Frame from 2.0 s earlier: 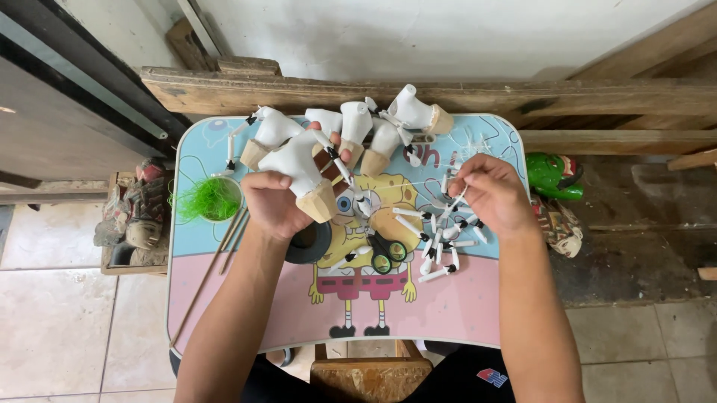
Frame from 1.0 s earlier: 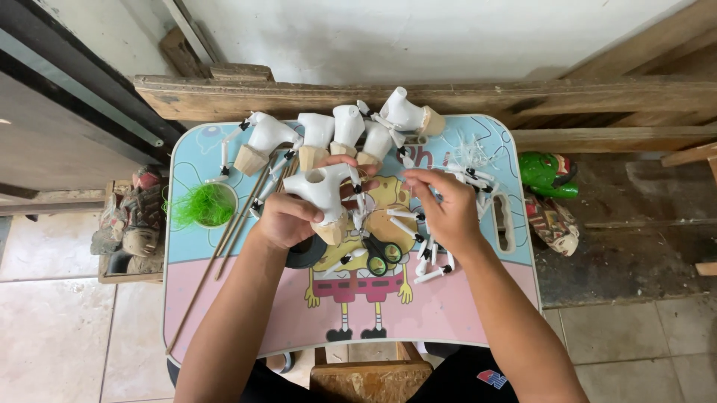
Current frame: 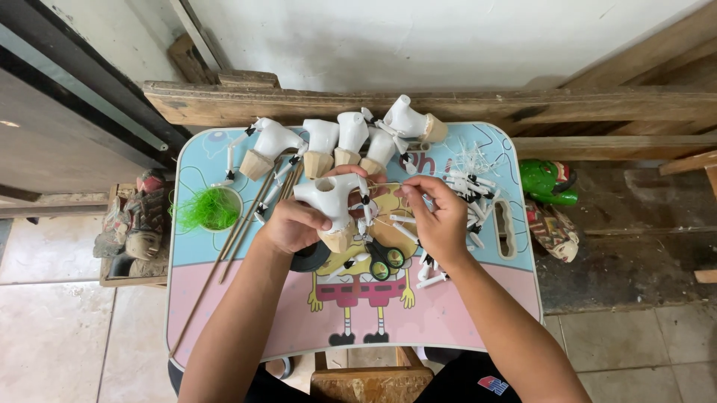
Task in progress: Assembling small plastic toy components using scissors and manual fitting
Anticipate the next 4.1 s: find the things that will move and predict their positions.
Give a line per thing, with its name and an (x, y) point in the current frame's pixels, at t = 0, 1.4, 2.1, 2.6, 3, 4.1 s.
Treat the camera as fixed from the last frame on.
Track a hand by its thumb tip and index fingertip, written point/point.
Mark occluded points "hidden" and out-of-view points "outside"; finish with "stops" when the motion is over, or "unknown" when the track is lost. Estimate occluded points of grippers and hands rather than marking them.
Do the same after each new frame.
thin pale string: (393, 185) (381, 190) (381, 192) (383, 189) (383, 192) (381, 212)
right hand: (405, 189)/(402, 184) (387, 206)/(380, 195) (384, 205)/(383, 193) (390, 197)/(393, 184) (385, 197)/(382, 178) (384, 198)/(379, 191)

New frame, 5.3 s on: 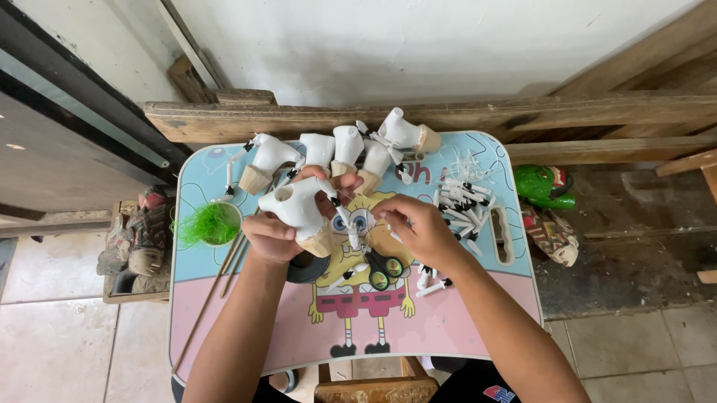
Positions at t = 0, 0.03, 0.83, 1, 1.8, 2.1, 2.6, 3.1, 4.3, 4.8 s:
white puppet torso with wooden base and jointed arm: (298, 210) (298, 210) (304, 210) (304, 210) (301, 210) (280, 201) (246, 196) (244, 240) (265, 289) (259, 295)
thin pale string: (378, 223) (377, 223) (362, 239) (347, 252) hidden hidden hidden hidden (429, 276) (460, 281)
black thread spool: (307, 265) (307, 265) (307, 265) (307, 265) (304, 270) (304, 268) (383, 235) (412, 224) (400, 224) (400, 224)
left hand: (291, 238)/(321, 174) (290, 238)/(321, 174) (297, 241)/(330, 170) (298, 239)/(330, 170) (294, 238)/(324, 171) (271, 234)/(298, 158) (235, 228)/(254, 149) (241, 268)/(252, 189) (268, 322)/(288, 244) (261, 335)/(282, 255)
right hand: (385, 214)/(373, 213) (382, 215)/(371, 214) (366, 237)/(366, 241) (354, 249)/(358, 255) (308, 255)/(339, 270) (314, 257)/(341, 269) (393, 233)/(411, 250) (422, 213)/(438, 242) (435, 288)/(432, 289) (469, 277)/(460, 283)

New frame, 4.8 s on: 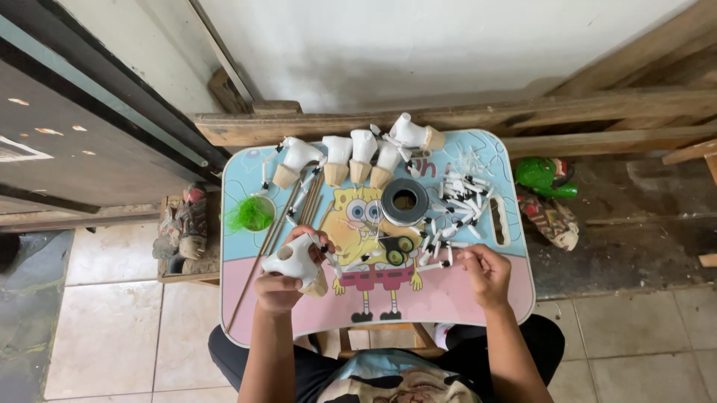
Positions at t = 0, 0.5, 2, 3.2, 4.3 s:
white puppet torso with wooden base and jointed arm: (296, 262) (324, 266) (328, 288) (316, 263) (362, 279)
thin pale string: (458, 255) (413, 253) (375, 250) (402, 223) (399, 250)
left hand: (298, 291)/(311, 232) (325, 295)/(343, 233) (324, 320)/(353, 263) (309, 292)/(335, 235) (372, 307)/(390, 252)
right hand: (466, 252)/(459, 257) (419, 259)/(415, 257) (391, 272)/(387, 269) (413, 228)/(409, 221) (408, 255)/(404, 252)

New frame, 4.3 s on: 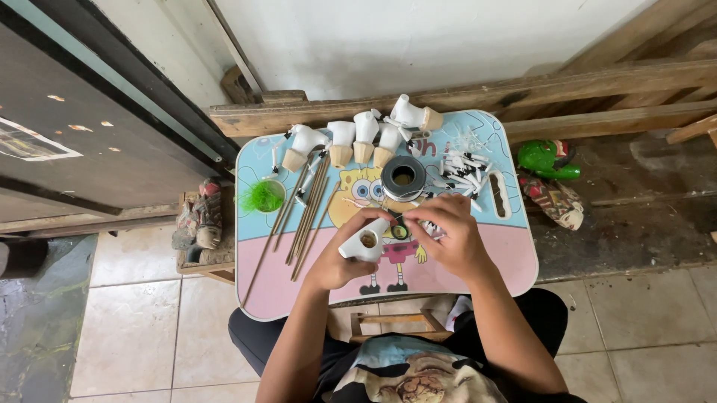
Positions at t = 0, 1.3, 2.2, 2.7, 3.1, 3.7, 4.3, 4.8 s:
white puppet torso with wooden base and jointed arm: (366, 243) (361, 237) (360, 173) (360, 157) (361, 151) (362, 140) stops
thin pale string: (400, 216) hidden hidden hidden hidden hidden hidden (367, 126)
left hand: (376, 269)/(391, 217) (369, 264)/(381, 240) (367, 196)/(383, 161) (370, 178)/(386, 144) (372, 173)/(389, 139) (372, 165)/(386, 127) (372, 172)/(386, 136) (372, 162)/(387, 126)
right hand: (409, 221)/(405, 217) (373, 221)/(381, 232) (365, 157)/(374, 160) (370, 134)/(374, 138) (369, 130)/(371, 137) (381, 113)/(374, 98) (372, 135)/(366, 131) (369, 122)/(368, 129)

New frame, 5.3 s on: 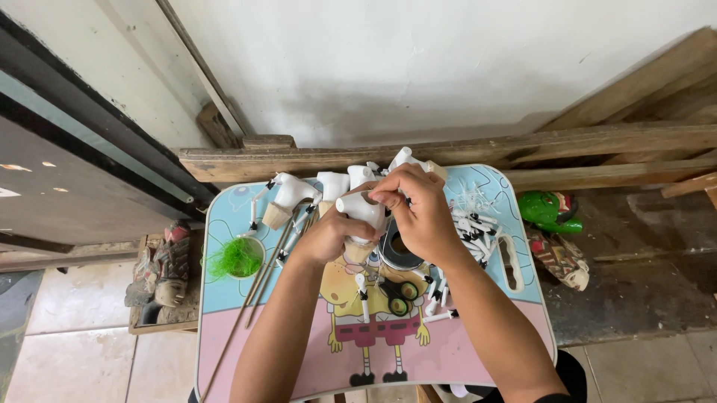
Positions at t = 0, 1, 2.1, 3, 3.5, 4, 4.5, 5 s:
white puppet torso with wooden base and jointed arm: (362, 212) (368, 215) (367, 215) (349, 216) (348, 212) (347, 204) (352, 202) (365, 190)
thin pale string: (370, 196) (377, 204) (384, 233) (388, 244) (389, 246) (391, 247) (394, 249) (403, 245)
left hand: (377, 236)/(391, 193) (383, 245)/(399, 192) (381, 246)/(396, 198) (356, 256)/(383, 191) (359, 248)/(379, 183) (361, 237)/(374, 172) (368, 232)/(372, 153) (343, 189)/(334, 146)
right hand: (374, 189)/(373, 199) (383, 205)/(379, 197) (378, 192)/(374, 191) (373, 234)/(379, 164) (368, 224)/(381, 168) (362, 205)/(383, 173) (360, 229)/(388, 177) (373, 207)/(413, 167)

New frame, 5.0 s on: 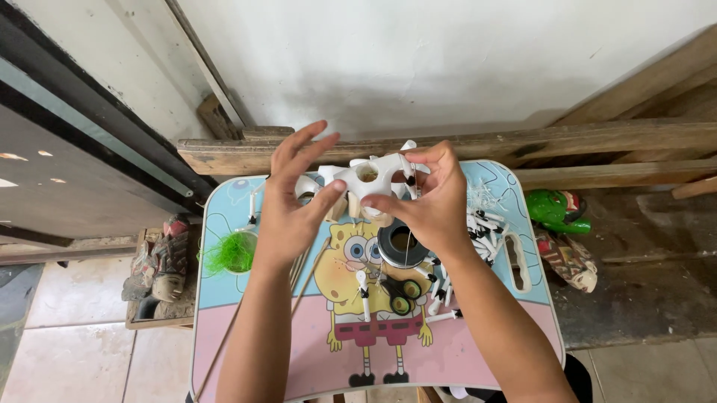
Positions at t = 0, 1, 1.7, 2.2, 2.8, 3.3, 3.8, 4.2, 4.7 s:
white puppet torso with wooden base and jointed arm: (369, 182) (371, 186) (370, 185) (374, 185) (381, 182) (389, 176) (382, 182) (375, 191) (391, 220)
thin pale string: (408, 241) (353, 169) (358, 165) (342, 167) (338, 161) (337, 180) (351, 149) (359, 165) (374, 197)
left hand: (345, 179)/(336, 134) (339, 160)/(350, 174) (314, 154)/(328, 167) (288, 151)/(303, 163) (277, 145)/(292, 158) (321, 203)/(323, 196) (341, 189)/(341, 168) (325, 188)/(331, 150) (354, 212)/(372, 183)
right hand: (376, 200)/(419, 159) (364, 195)/(392, 163) (363, 201)/(387, 154) (370, 199)/(391, 154) (375, 195)/(398, 153) (386, 185)/(409, 144) (379, 195)/(402, 153) (375, 211)/(389, 165) (400, 246)/(395, 193)

